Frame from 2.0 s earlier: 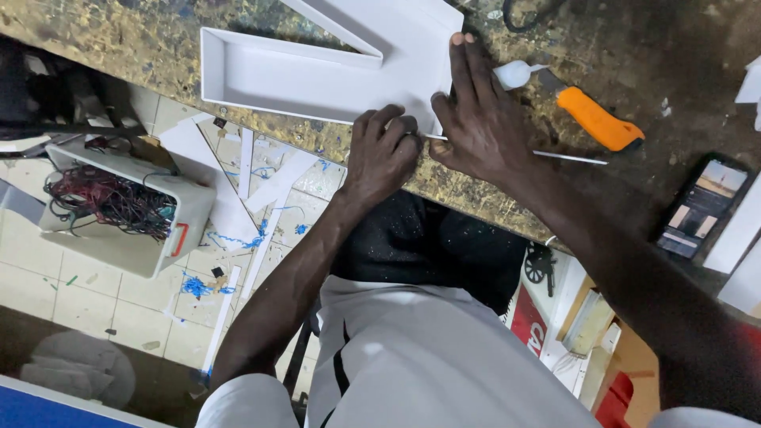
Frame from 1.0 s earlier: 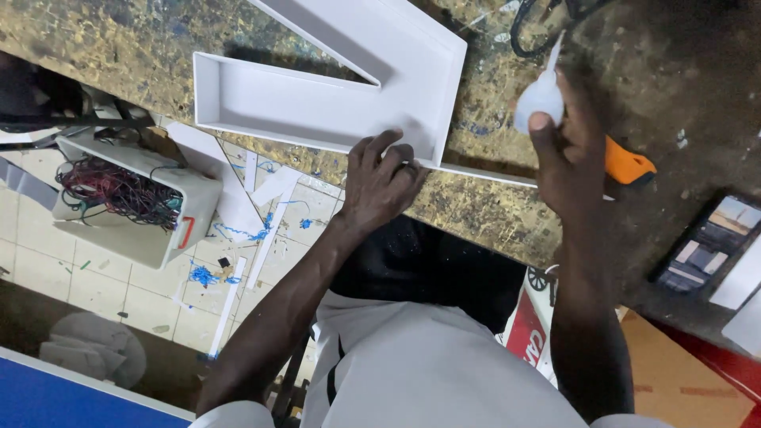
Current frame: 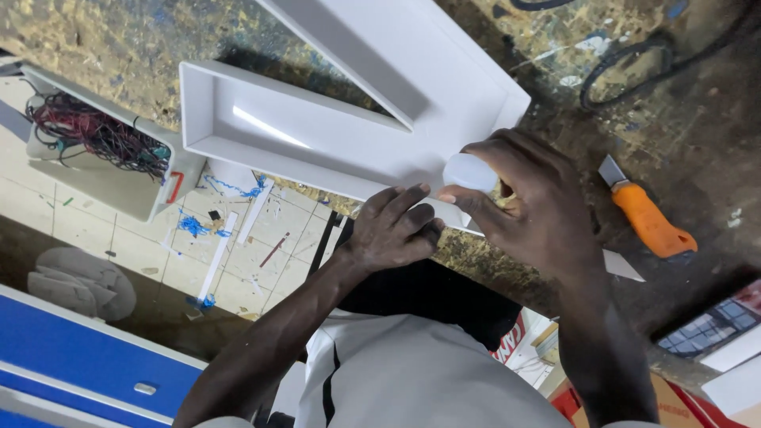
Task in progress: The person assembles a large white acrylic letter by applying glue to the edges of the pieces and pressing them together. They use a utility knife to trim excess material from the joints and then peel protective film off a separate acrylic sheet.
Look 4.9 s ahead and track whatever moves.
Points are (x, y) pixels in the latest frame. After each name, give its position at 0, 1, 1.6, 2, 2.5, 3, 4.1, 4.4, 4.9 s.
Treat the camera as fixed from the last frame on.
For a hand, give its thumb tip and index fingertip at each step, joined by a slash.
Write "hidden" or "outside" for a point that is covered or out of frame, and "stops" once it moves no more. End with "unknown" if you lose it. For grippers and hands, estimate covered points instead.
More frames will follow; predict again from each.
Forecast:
large white acrylic letter N: (386, 71) (386, 77) (385, 75) (377, 67) (382, 61) (402, 81) (397, 76) (386, 67) (385, 63)
small white glue bottle: (471, 175) (472, 184) (464, 183) (423, 170) (425, 175) (563, 260) (526, 250) (498, 222) (456, 176)
left hand: (442, 220)/(432, 229) (435, 224)/(428, 230) (435, 225)/(429, 232) (429, 234)/(429, 235) (435, 235)/(439, 236) (436, 208)/(428, 225) (446, 219)/(432, 224) stops
right hand: (444, 193)/(458, 158) (457, 194)/(459, 165) (448, 190)/(447, 169) (404, 185)/(406, 158) (402, 190)/(411, 164) (552, 257)/(565, 238) (499, 250)/(522, 220) (471, 230)/(484, 197) (465, 187)/(449, 159)

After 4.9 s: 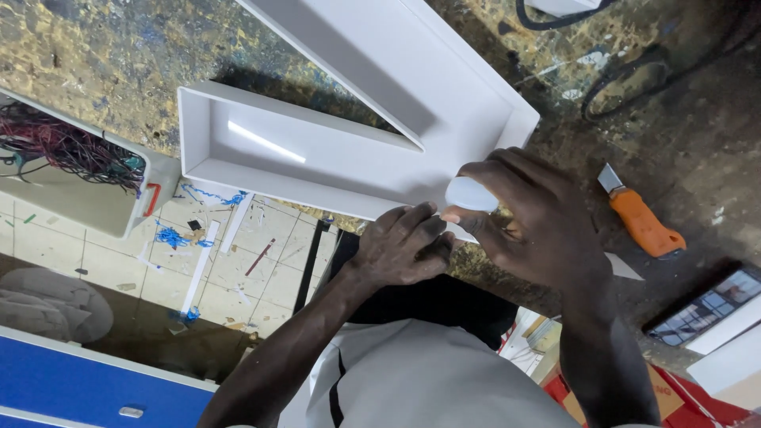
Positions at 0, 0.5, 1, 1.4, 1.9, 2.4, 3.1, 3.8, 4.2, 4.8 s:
large white acrylic letter N: (386, 77) (384, 83) (388, 61) (391, 71) (391, 93) (389, 86) (381, 80) (389, 77) (402, 67) (436, 131)
small white glue bottle: (472, 195) (522, 208) (655, 187) (699, 166) stops
orange utility knife: (641, 220) (641, 220) (641, 220) (641, 220) (641, 220) (641, 220) (641, 220) (641, 220) (641, 220) (738, 254)
white acrylic strip: (621, 266) (621, 266) (621, 266) (621, 266) (621, 266) (621, 266) (621, 266) (621, 266) (573, 318) (608, 289)
left hand: (451, 236)/(443, 245) (450, 237)/(443, 248) (462, 233)/(440, 236) (458, 231)/(434, 230) (466, 241)/(438, 239) (460, 243)/(442, 243) (421, 215)/(440, 221) (373, 189)/(386, 179) (341, 205)/(338, 198) (489, 254)/(480, 251)
right hand: (479, 204)/(461, 176) (497, 218)/(499, 195) (639, 197)/(669, 168) (698, 185)/(724, 191) (533, 172)/(519, 91) (525, 150)/(518, 95) (519, 156)/(523, 97) (529, 180)/(530, 95) (594, 215)/(612, 143) (713, 255)/(738, 228)

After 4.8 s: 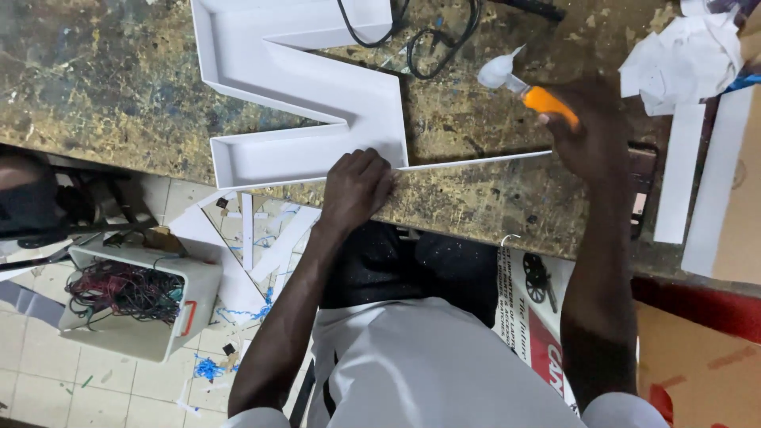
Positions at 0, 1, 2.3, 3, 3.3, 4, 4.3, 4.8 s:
large white acrylic letter N: (309, 86) (320, 108) (321, 90) (325, 82) stops
orange utility knife: (549, 105) (473, 187) (473, 182) (474, 178) (472, 177) (467, 179) (468, 184) (470, 185)
white acrylic strip: (479, 160) (522, 117) (519, 128) stops
left hand: (393, 172)/(387, 173) (432, 168)/(434, 163) (441, 151)/(436, 157) (440, 149)/(445, 131) (446, 147)/(446, 135) (443, 153)/(447, 134) stops
right hand: (535, 112)/(539, 90) (475, 178)/(472, 158) (468, 167)/(460, 152) (474, 173)/(466, 154) (474, 176)/(468, 158) (470, 181)/(462, 163) (472, 186)/(466, 168) (471, 181)/(465, 161)

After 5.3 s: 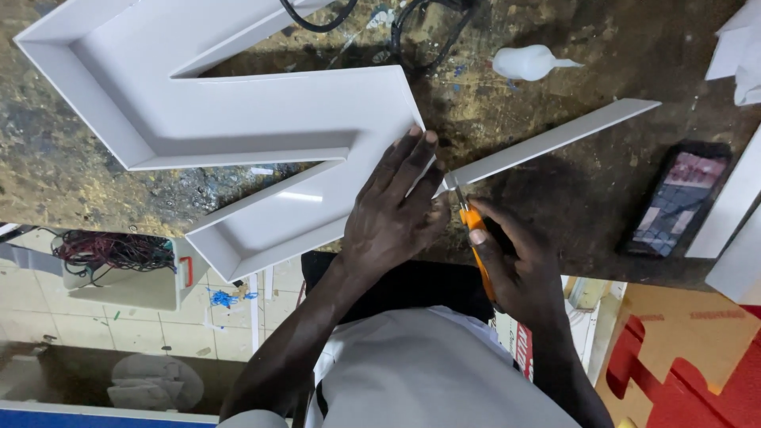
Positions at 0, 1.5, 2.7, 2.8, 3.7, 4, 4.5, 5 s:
large white acrylic letter N: (250, 113) (257, 103) (266, 92) (267, 91) (260, 89) (263, 86) (268, 90) (275, 90)
orange utility knife: (477, 238) (467, 223) (454, 227) (453, 227) (449, 225) (448, 220) (487, 229) (450, 234)
right hand: (477, 236)/(470, 200) (473, 234)/(460, 207) (460, 243)/(450, 205) (460, 242)/(450, 204) (454, 220)/(448, 195) (458, 218)/(452, 198) (489, 221)/(476, 203) (455, 244)/(448, 216)

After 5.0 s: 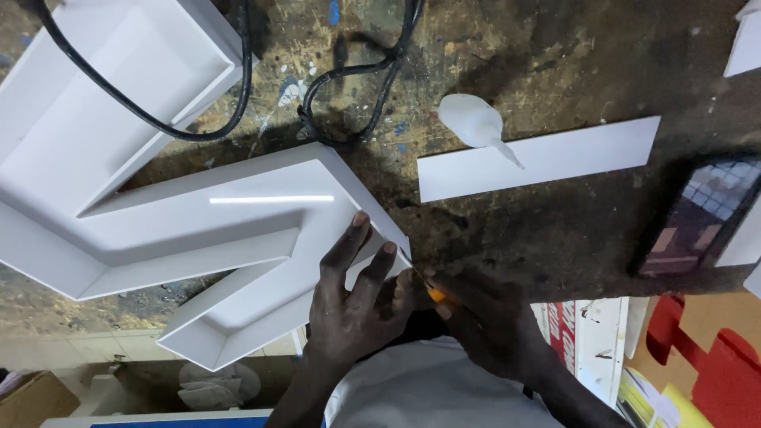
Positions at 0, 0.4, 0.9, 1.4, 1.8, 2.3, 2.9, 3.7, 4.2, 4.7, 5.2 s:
large white acrylic letter N: (196, 216) (191, 218) (192, 222) (191, 233) (192, 227) (190, 226) (195, 223) (193, 230) (188, 298) (184, 252) (180, 243)
orange utility knife: (436, 295) (440, 297) (435, 283) (427, 263) (426, 262) (436, 273) (431, 272) (496, 229) (498, 232) (544, 252) (544, 252)
left hand: (408, 272)/(392, 247) (406, 274)/(394, 246) (406, 270)/(393, 246) (407, 267)/(395, 241) (406, 268)/(394, 243) (404, 268)/(391, 243) (407, 268)/(396, 243) (421, 253)/(395, 241) (376, 297)/(369, 287) (264, 287)/(244, 285) (273, 285)/(256, 269)
right hand: (443, 304)/(432, 275) (447, 311)/(431, 280) (438, 303)/(431, 266) (433, 290)/(422, 253) (434, 288)/(422, 253) (432, 289)/(428, 253) (423, 290)/(424, 268) (496, 252)/(503, 223) (497, 251)/(503, 226) (414, 286)/(418, 234) (415, 286)/(419, 231)

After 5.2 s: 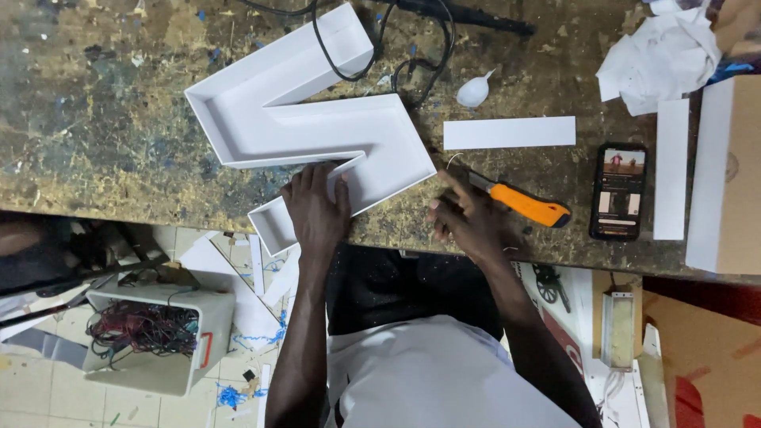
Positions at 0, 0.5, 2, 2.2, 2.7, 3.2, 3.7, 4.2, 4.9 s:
large white acrylic letter N: (309, 128) (305, 130) (302, 132) (289, 142) (293, 148) (314, 148) (238, 208) (398, 104) (736, 163)
left hand: (344, 180)/(336, 168) (341, 182)/(333, 170) (311, 191)/(321, 180) (305, 205)/(314, 199) (309, 212)/(314, 207) (312, 229)/(314, 205) (178, 315)/(202, 260) (324, 338)/(288, 224) (660, 286)/(629, 230)
right hand: (434, 204)/(439, 175) (429, 211)/(425, 182) (443, 210)/(435, 184) (419, 255)/(425, 178) (401, 280)/(430, 190) (451, 195)/(438, 183) (421, 190)/(407, 176) (482, 286)/(550, 218) (644, 278)/(677, 256)

